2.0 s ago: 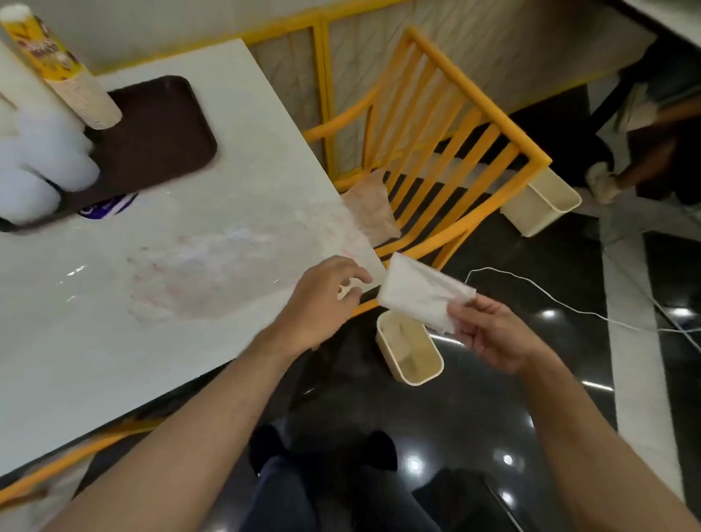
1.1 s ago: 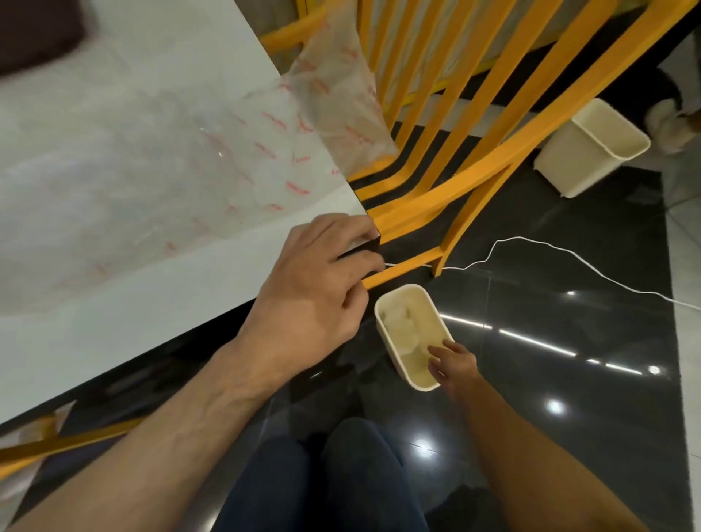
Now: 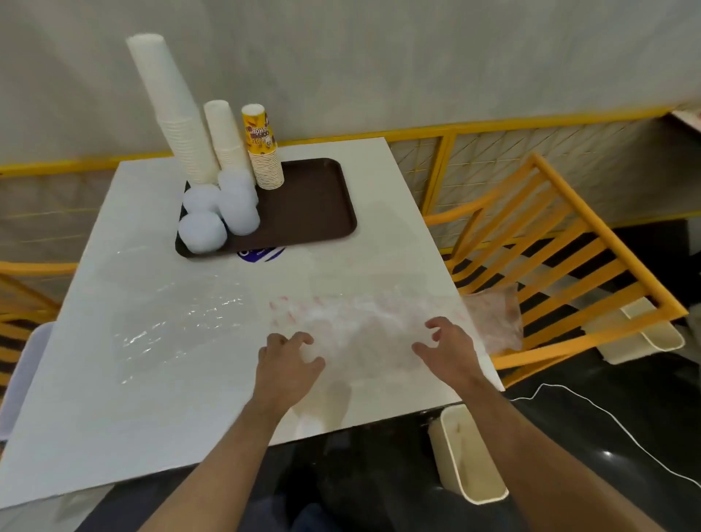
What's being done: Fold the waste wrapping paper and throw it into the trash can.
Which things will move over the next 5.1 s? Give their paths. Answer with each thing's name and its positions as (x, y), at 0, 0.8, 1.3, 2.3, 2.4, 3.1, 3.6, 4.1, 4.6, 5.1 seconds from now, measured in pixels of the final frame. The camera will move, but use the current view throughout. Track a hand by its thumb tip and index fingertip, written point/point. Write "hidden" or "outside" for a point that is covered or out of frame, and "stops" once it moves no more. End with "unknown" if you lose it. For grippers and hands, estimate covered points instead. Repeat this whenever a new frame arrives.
clear plastic wrapping sheet: (367, 335) (380, 302) (371, 248) (334, 220) (335, 223) (329, 220) (300, 246) (216, 306) (176, 356) (206, 351)
left hand: (318, 358)/(313, 343) (381, 263)/(382, 255) (338, 195)/(345, 210) (260, 205)/(269, 178) (265, 220)/(283, 194) (273, 226)/(279, 183) (245, 290)/(233, 209) (147, 311)/(146, 277) (141, 368)/(141, 325) (181, 372)/(182, 338)
right hand: (414, 344)/(426, 325) (406, 279)/(404, 271) (404, 194)/(397, 192) (395, 214)/(391, 203) (399, 200)/(395, 191) (388, 233)/(384, 194) (363, 272)/(356, 205) (285, 320)/(271, 249) (224, 366)/(215, 328) (249, 338)/(245, 307)

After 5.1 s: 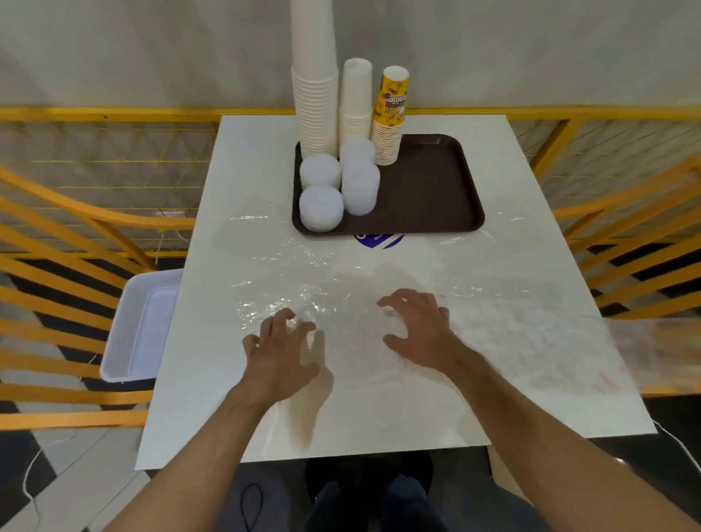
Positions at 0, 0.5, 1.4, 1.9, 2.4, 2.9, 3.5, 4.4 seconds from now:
clear plastic wrapping sheet: (345, 346) (306, 347) stops
clear plastic wrapping sheet: (526, 342) (537, 330) (596, 281) (581, 262) (495, 229) (442, 218) (420, 220) (510, 268)
left hand: (317, 363)/(314, 325) (442, 317)/(427, 304) (426, 248)/(428, 251) (468, 234)/(458, 215) (371, 194)/(383, 207) (351, 200)/(353, 200) (383, 195)/(372, 171) (386, 193)/(389, 191)
right hand: (385, 336)/(378, 302) (539, 318)/(545, 299) (565, 249)/(574, 252) (484, 213)/(476, 206) (478, 176)/(460, 181) (446, 177)/(437, 182) (413, 234)/(405, 228) (447, 243)/(436, 242)

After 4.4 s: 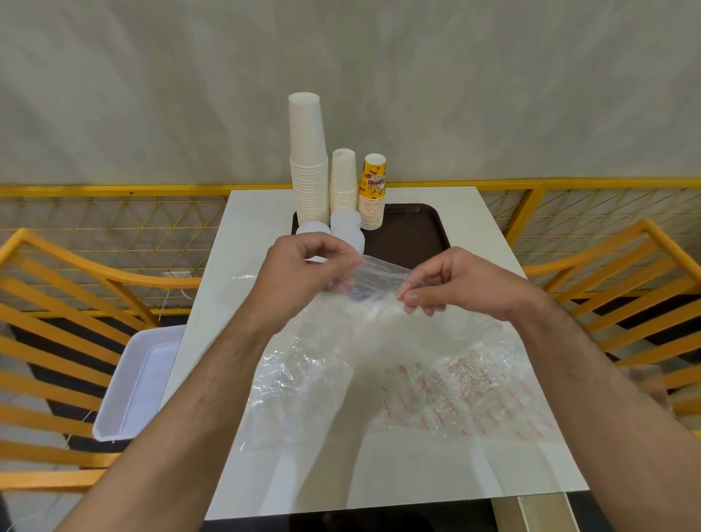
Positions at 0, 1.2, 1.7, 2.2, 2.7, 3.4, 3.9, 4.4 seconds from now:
clear plastic wrapping sheet: (378, 307) (321, 346) (300, 350) (298, 361) (301, 389) (306, 396) (304, 396) (283, 365)
left hand: (353, 257)/(355, 256) (263, 347)/(265, 291) (243, 372)/(245, 300) (238, 389)/(246, 310) (253, 443)/(264, 353) (268, 374)/(273, 355) (271, 371)/(269, 366) (278, 333)/(278, 329)
right hand: (406, 297)/(398, 296) (390, 302)/(380, 298) (358, 350)/(354, 292) (356, 378)/(346, 306) (342, 385)/(333, 339) (333, 424)/(328, 368) (334, 425)/(329, 369) (308, 357)/(303, 361)

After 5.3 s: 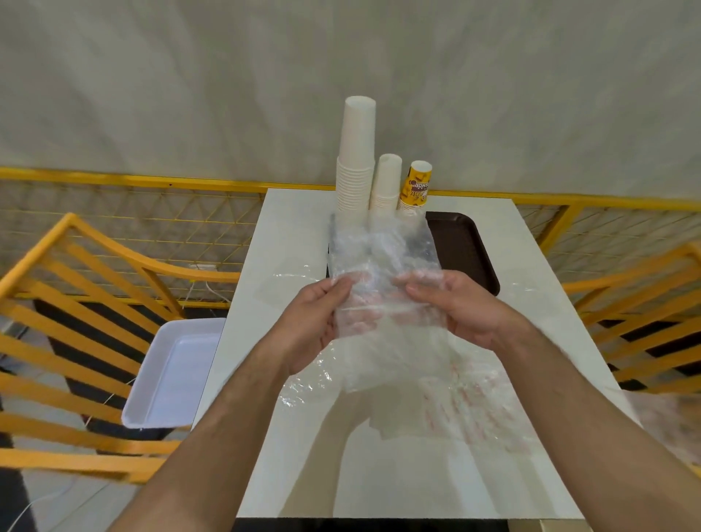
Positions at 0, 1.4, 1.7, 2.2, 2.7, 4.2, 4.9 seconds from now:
clear plastic wrapping sheet: (387, 291) (410, 320) (434, 301) (387, 263) (388, 286) (407, 292) (409, 301)
left hand: (349, 283)/(369, 279) (371, 282)/(387, 293) (387, 304)/(416, 280) (360, 277)/(378, 253) (360, 279)/(372, 272) (385, 296)/(399, 275) (381, 310)/(413, 274)
right hand: (408, 290)/(393, 283) (447, 272)/(442, 284) (439, 220)/(404, 217) (402, 267)/(379, 264) (409, 289)/(387, 280) (435, 302)/(437, 296) (393, 314)/(385, 301)

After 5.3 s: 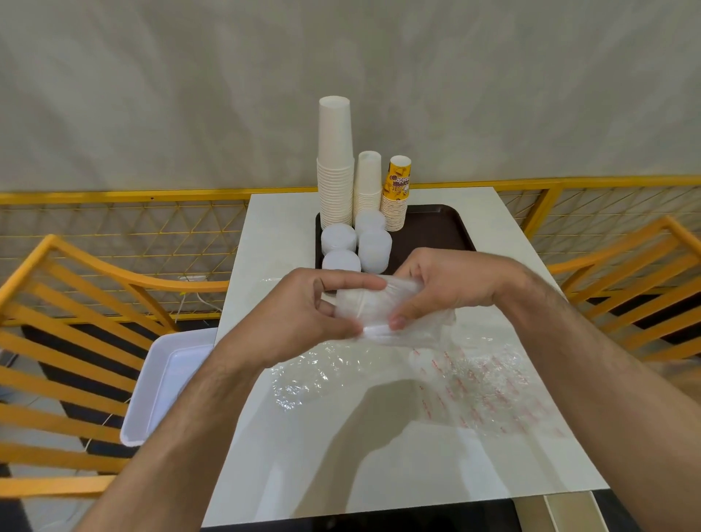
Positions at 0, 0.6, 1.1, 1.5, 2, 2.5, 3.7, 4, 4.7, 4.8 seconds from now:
clear plastic wrapping sheet: (389, 309) (435, 320) (606, 387) outside outside (593, 527) hidden hidden hidden hidden
shiny clear plastic wrapping sheet: hidden hidden hidden (509, 384) (509, 384) (509, 384) (509, 384) (517, 385) (503, 312) (494, 304)
left hand: (359, 328)/(384, 285) (409, 340)/(436, 297) (596, 417)/(625, 373) outside (624, 488)/(648, 469) (629, 489)/(648, 472) (500, 417)/(497, 412) (507, 408)/(497, 393) (467, 285)/(477, 296) (455, 277)/(467, 284)
right hand: (387, 324)/(386, 316) (475, 346)/(457, 330) (666, 418)/(654, 410) outside outside outside (564, 410)/(557, 404) (564, 384)/(567, 383) (562, 279)/(547, 270) (556, 263)/(543, 255)

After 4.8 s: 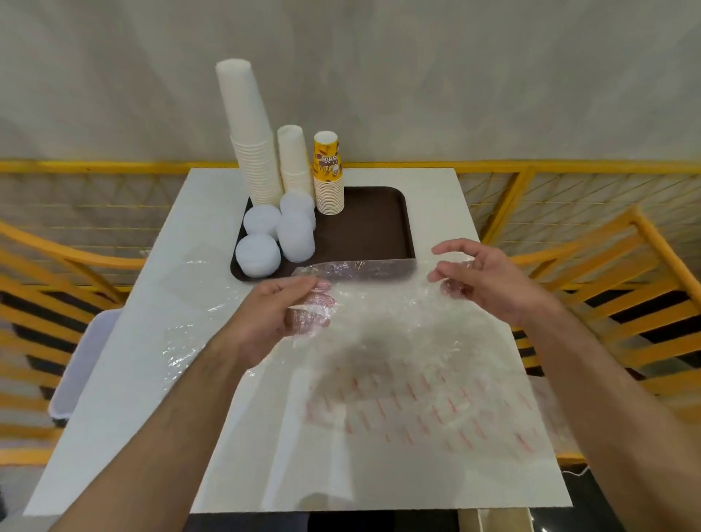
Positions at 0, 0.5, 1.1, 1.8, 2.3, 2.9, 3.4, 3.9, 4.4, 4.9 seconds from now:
shiny clear plastic wrapping sheet: (378, 307) (347, 300) (288, 302) (263, 321) (249, 323) (239, 372) (232, 388) (211, 390) stops
clear plastic wrapping sheet: hidden hidden hidden hidden hidden hidden (334, 396) (334, 396) (403, 391) (365, 360)
left hand: (315, 279)/(330, 287) (276, 262)/(276, 262) (187, 264)/(196, 263) (176, 323)/(162, 301) (161, 355)/(174, 294) (140, 424)/(162, 334) (157, 402)/(166, 366) (311, 378)/(317, 353) (371, 368)/(368, 360) (312, 336)/(329, 327)
right hand: (439, 267)/(431, 256) (404, 249)/(398, 244) (348, 268)/(339, 249) (312, 295)/(306, 258) (284, 345)/(286, 272) (280, 393)/(288, 312) (268, 433)/(263, 368) (433, 388)/(455, 361) (450, 399)/(470, 379) (446, 344)/(444, 343)

